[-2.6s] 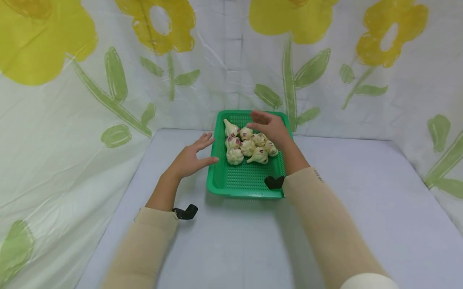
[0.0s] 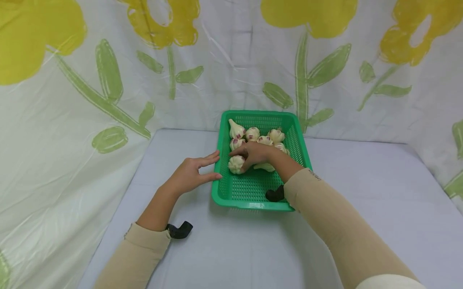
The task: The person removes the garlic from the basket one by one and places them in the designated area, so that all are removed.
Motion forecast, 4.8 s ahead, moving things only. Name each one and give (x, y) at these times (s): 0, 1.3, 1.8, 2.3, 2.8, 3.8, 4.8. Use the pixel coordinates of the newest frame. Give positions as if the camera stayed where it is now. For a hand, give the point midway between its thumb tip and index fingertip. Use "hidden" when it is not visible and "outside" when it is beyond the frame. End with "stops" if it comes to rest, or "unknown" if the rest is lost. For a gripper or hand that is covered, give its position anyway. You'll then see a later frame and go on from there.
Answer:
white garlic bulb: (237, 165) (237, 151) (252, 135) (297, 116) (328, 132) (325, 149) (324, 148)
right hand: (232, 163) (234, 150) (249, 135) (293, 116) (324, 130) (323, 148) (322, 146)

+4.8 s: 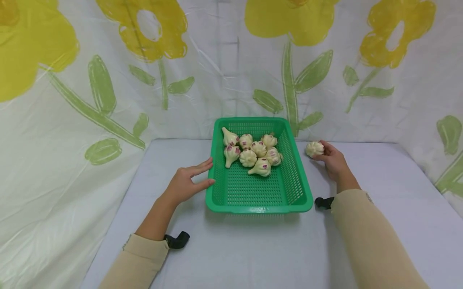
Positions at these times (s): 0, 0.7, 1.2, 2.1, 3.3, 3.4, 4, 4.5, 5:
right hand: (314, 148) (315, 148) (319, 148) (313, 137) (283, 151) (276, 152) (257, 156) (253, 163) (251, 168)

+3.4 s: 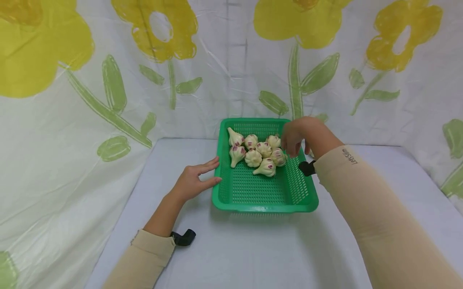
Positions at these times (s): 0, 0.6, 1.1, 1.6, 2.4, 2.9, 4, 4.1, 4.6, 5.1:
purple-streaked garlic bulb: (266, 168) (266, 168) (263, 170) (262, 174) (259, 176) (254, 171) (250, 149) (250, 146) (267, 128) (315, 121)
right hand: (282, 152) (262, 156) (258, 163) (256, 167) (253, 174) (250, 169) (248, 146) (249, 143) (265, 126) (313, 119)

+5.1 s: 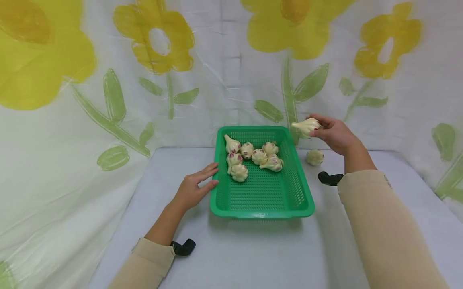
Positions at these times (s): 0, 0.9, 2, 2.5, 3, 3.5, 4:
purple-streaked garlic bulb: (308, 127) (339, 152) (334, 157) stops
right hand: (306, 125) (337, 149) (334, 155) stops

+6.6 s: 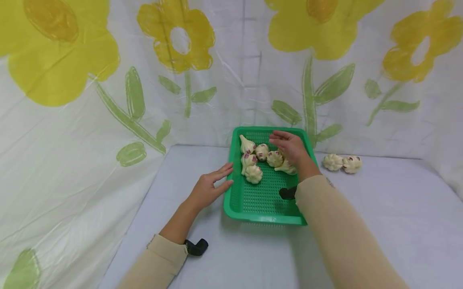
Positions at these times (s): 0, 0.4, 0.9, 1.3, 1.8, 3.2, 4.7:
purple-streaked garlic bulb: (262, 152) (262, 152) (262, 152) (262, 152) (262, 151) (264, 144) (265, 137)
right hand: (270, 136) (265, 140) (260, 144) (258, 146) (257, 149) (260, 142) (262, 135)

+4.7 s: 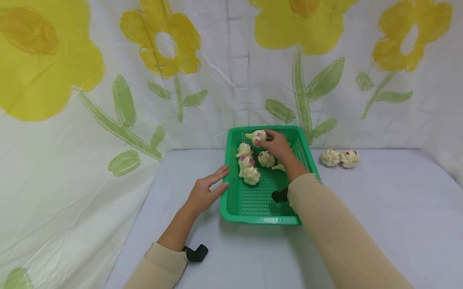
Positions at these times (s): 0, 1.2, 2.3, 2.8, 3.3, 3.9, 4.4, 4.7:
purple-streaked garlic bulb: (258, 137) (283, 121) hidden hidden hidden (372, 162) stops
right hand: (256, 135) (282, 118) unknown

